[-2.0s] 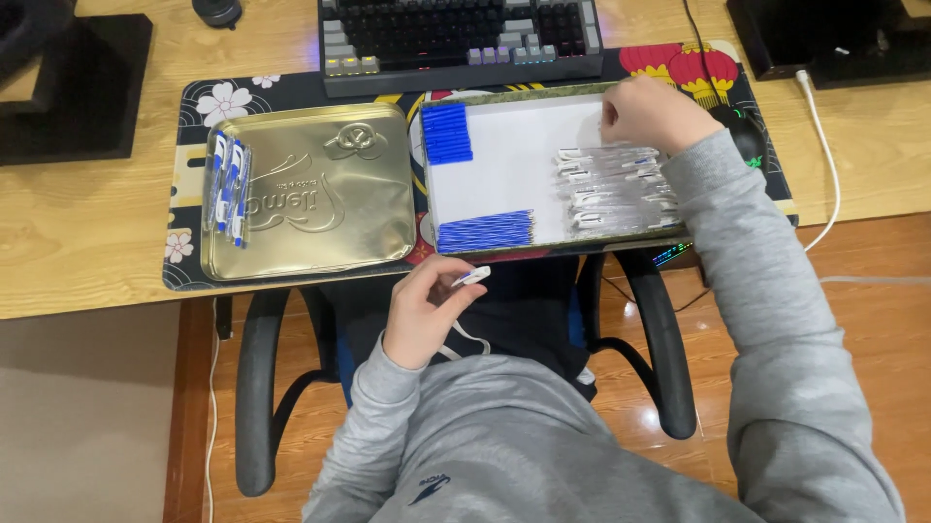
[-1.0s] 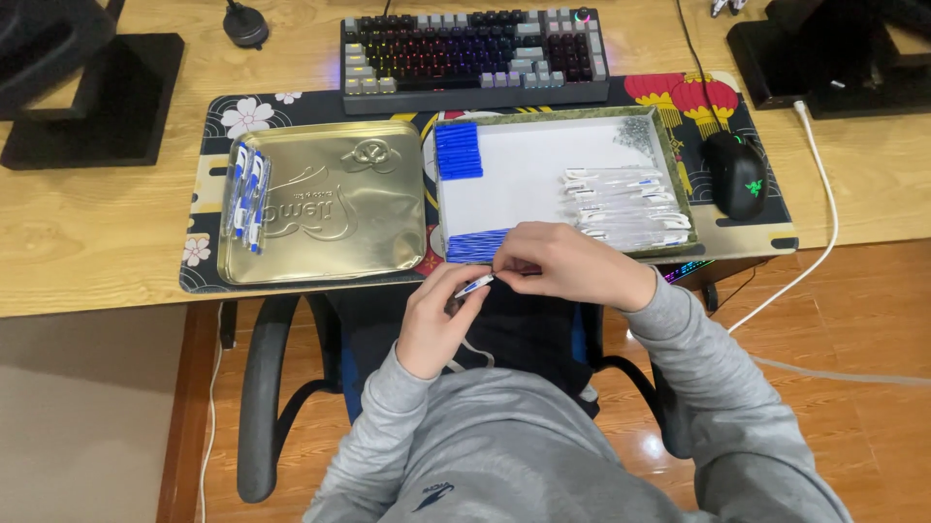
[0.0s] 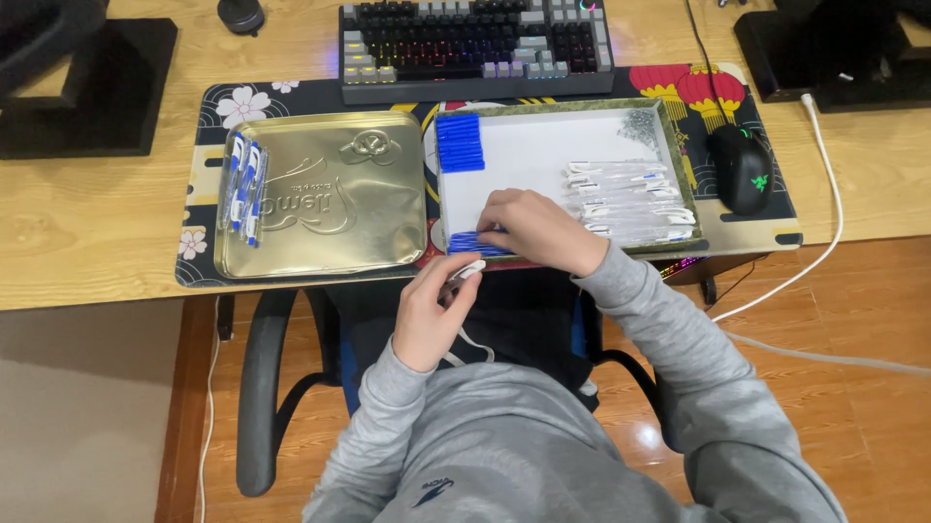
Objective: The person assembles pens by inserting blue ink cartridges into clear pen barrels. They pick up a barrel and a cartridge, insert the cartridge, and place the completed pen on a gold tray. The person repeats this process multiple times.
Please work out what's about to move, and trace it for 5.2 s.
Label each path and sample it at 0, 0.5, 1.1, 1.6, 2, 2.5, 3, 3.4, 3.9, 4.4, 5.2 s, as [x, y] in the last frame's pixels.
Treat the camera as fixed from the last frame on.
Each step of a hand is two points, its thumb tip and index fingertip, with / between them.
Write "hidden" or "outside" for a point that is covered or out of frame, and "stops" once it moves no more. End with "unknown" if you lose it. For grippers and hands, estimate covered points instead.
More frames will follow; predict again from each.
clear pen barrel with white clip: [464, 273] [465, 275] [463, 275] [461, 275] [464, 281] [454, 284] [442, 280] [439, 281] [443, 283] [430, 275] [450, 280]
thin blue ink cartridge: hidden hidden [484, 198] [510, 211] [521, 227] [514, 236] [484, 242] hidden hidden hidden hidden
blue pen plunger: hidden hidden hidden hidden hidden hidden hidden hidden hidden [455, 190] [477, 263]
left hand: [476, 277]/[479, 258] [477, 279]/[480, 260] [475, 278]/[479, 256] [474, 276]/[480, 252] [483, 282]/[485, 264] [476, 279]/[479, 270] [461, 268]/[456, 245] [461, 269]/[453, 244] [465, 270]/[462, 249] [448, 261]/[450, 247] [469, 275]/[469, 261]
right hand: [482, 240]/[482, 234] [480, 237]/[481, 235] [488, 202]/[478, 191] [511, 215]/[498, 163] [519, 223]/[524, 170] [518, 226]/[549, 190] [472, 246]/[462, 224] [464, 184]/[465, 183] [472, 166]/[467, 170] [465, 200]/[468, 189] [481, 262]/[478, 263]

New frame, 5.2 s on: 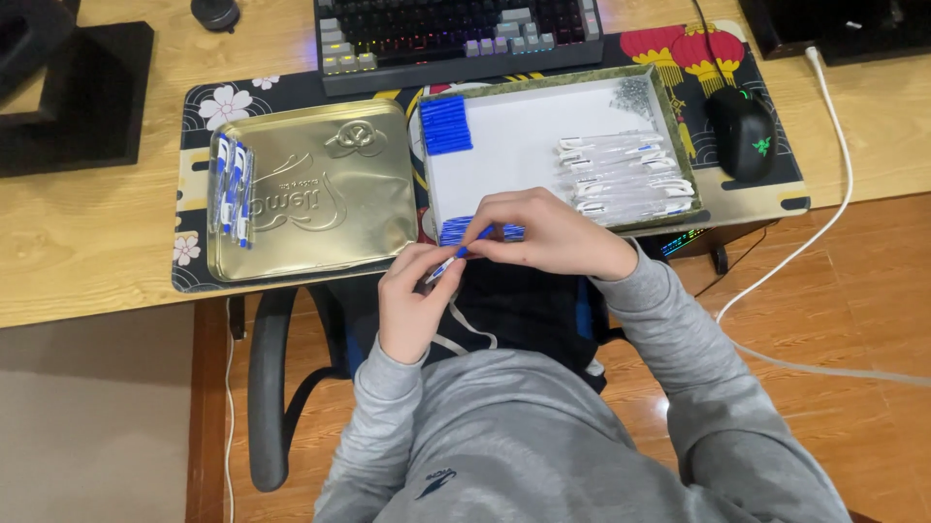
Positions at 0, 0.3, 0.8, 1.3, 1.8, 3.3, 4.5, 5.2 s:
clear pen barrel with white clip: [441, 269] [433, 281] [431, 275] [429, 270] [403, 267] [295, 204] [248, 166] [239, 192]
blue pen plunger: [464, 250] [480, 251] [475, 273] [434, 254] [398, 257] [310, 170] hidden hidden
left hand: [460, 263]/[458, 248] [462, 265]/[465, 256] [474, 276]/[472, 263] [442, 259]/[450, 264] [392, 243]/[409, 287] [302, 210]/[290, 183] [276, 187]/[261, 181] [346, 210]/[343, 187]
right hand: [467, 249]/[465, 250] [471, 264]/[461, 258] [479, 280]/[470, 276] [492, 271]/[466, 228] [467, 319]/[445, 315] [477, 354]/[469, 358] [568, 187]/[562, 173] [580, 189]/[581, 180]

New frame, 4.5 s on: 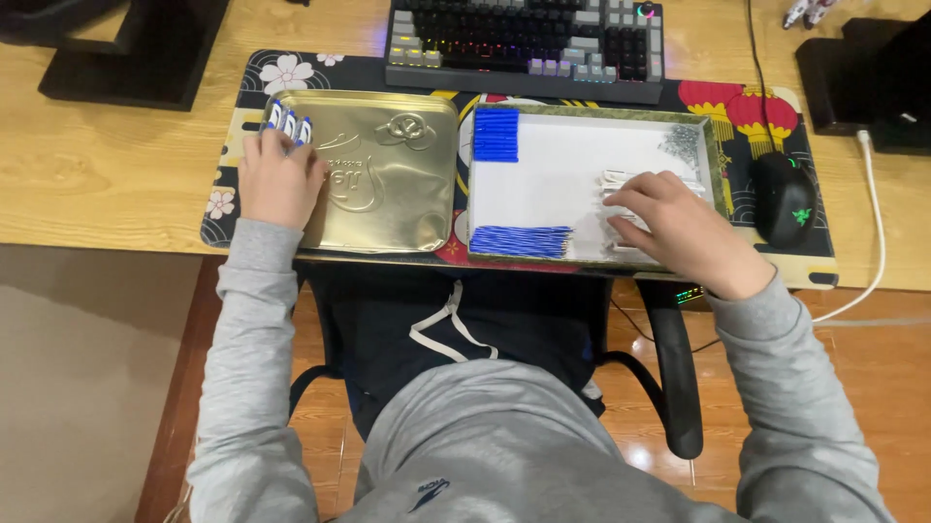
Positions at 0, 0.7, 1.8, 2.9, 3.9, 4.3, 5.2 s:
clear pen barrel with white clip: [301, 139] [301, 165] stops
clear pen barrel with white clip: hidden hidden [666, 187] [484, 302] [484, 295] [492, 290] [502, 302]
left hand: [321, 165]/[309, 156] [394, 201]/[398, 179] [450, 256]/[464, 246] [481, 288]/[491, 280] [491, 292]/[500, 277] [501, 297]/[506, 273] [510, 309]/[517, 282]
right hand: [612, 222]/[608, 207] [621, 227]/[623, 217] [646, 184]/[642, 181] [653, 161]/[656, 152] [678, 156]/[679, 151] [684, 141]/[684, 149] [529, 290]/[525, 286]

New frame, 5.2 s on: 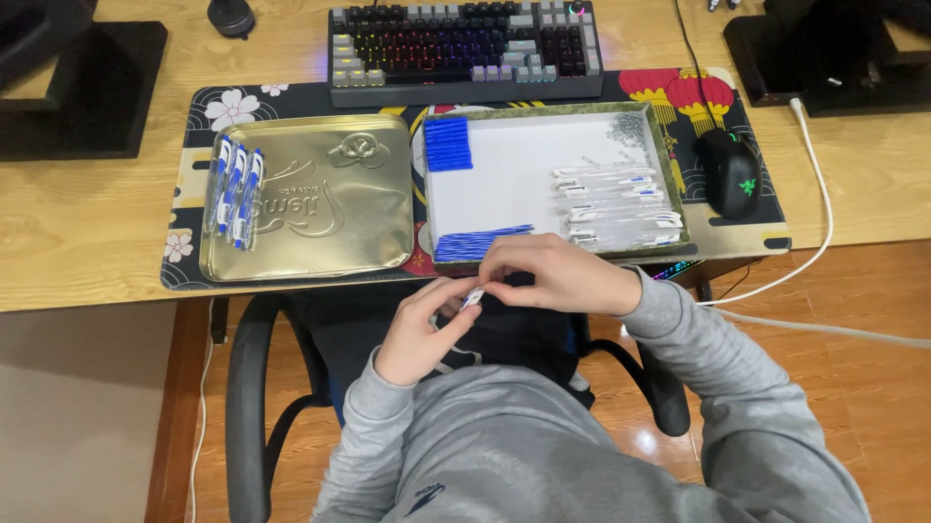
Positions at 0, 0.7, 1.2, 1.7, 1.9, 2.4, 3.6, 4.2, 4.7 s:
clear pen barrel with white clip: [467, 304] [464, 298] [458, 295] [455, 293] [455, 293] [453, 289] [435, 276] [466, 299] [453, 288]
thin blue ink cartridge: hidden hidden hidden hidden hidden [463, 217] [489, 270] [500, 235] [498, 227]
left hand: [476, 310]/[480, 282] [471, 307]/[473, 277] [465, 301]/[469, 278] [464, 300]/[466, 277] [463, 299]/[465, 276] [459, 296]/[462, 270] [443, 284]/[436, 245] [474, 308]/[478, 280] [462, 296]/[463, 268]
right hand: [488, 287]/[484, 284] [483, 276]/[480, 271] [484, 240]/[480, 233] [483, 235]/[485, 232] [480, 235]/[483, 232] [473, 221]/[458, 203] [472, 255]/[450, 222] [509, 217]/[517, 178] [510, 215]/[530, 183]

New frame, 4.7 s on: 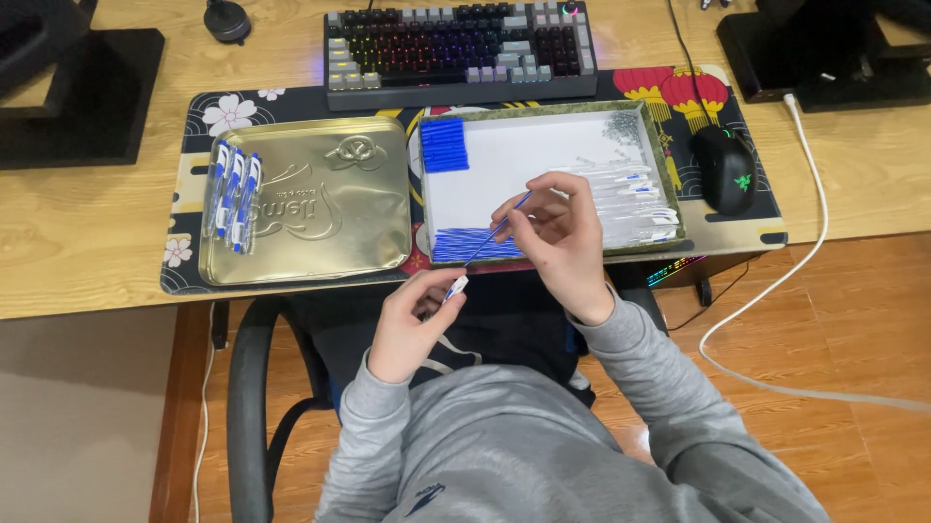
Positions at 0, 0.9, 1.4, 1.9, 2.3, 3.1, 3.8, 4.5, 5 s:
clear pen barrel with white clip: [454, 291] [448, 288] [447, 288] [442, 286] [422, 280] [420, 287] [417, 283] hidden hidden
blue pen plunger: hidden hidden hidden hidden [437, 251] [437, 270] [431, 266] [428, 276] [432, 281]
left hand: [464, 298]/[463, 271] [455, 296]/[455, 269] [456, 295]/[457, 270] [449, 292]/[450, 267] [423, 276]/[428, 263] [436, 280]/[433, 266] [428, 278]/[426, 268] [431, 283]/[429, 272] [432, 285]/[430, 272]
right hand: [509, 218]/[528, 186] [446, 190]/[441, 173] [449, 157]/[442, 154] [450, 168]/[443, 159] [444, 249]/[433, 246] [444, 272]/[434, 268] [441, 261]/[436, 259] [432, 281]/[426, 283] [439, 289]/[421, 279]

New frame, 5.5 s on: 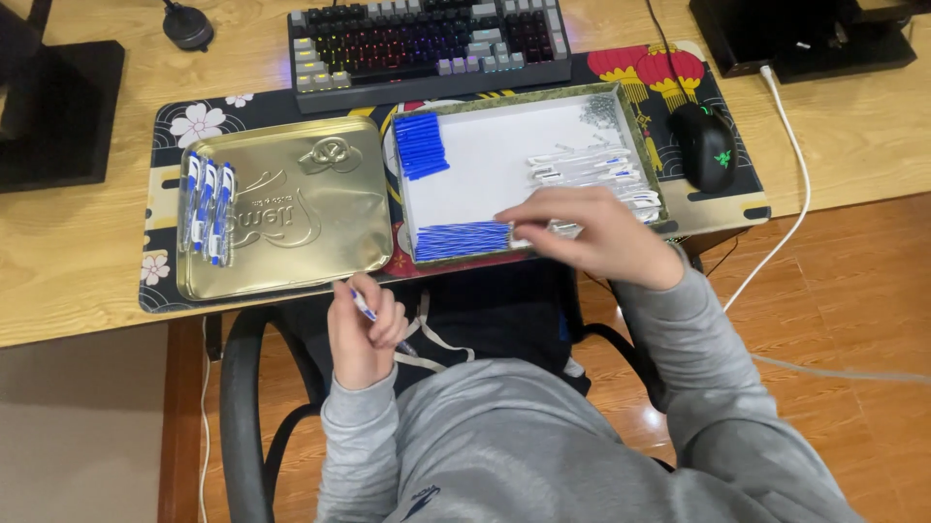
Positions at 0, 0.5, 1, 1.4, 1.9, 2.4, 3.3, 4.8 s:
clear pen barrel with white clip: [362, 304] [380, 333] [356, 325] [353, 327] [260, 295] [269, 248] [283, 230] [208, 183]
blue pen plunger: [352, 293] [327, 297] [300, 302] [296, 306] [200, 277] hidden hidden hidden
black computer mouse: [703, 147] [703, 147] [703, 147] [703, 147] [693, 142] [697, 130] [664, 120] [689, 107]
left hand: [342, 280]/[371, 302] [307, 281]/[340, 319] [288, 294]/[327, 326] [285, 295]/[327, 320] [220, 291]/[235, 276] [249, 265]/[247, 256] [282, 257]/[275, 245] [358, 80]/[331, 37]
right hand: [520, 228]/[497, 220] [737, 117]/[732, 109] [730, 122]/[750, 106] [728, 118]/[741, 121] [679, 140]/[713, 101] [683, 135]/[704, 97] [654, 128]/[665, 86] [462, 16]/outside

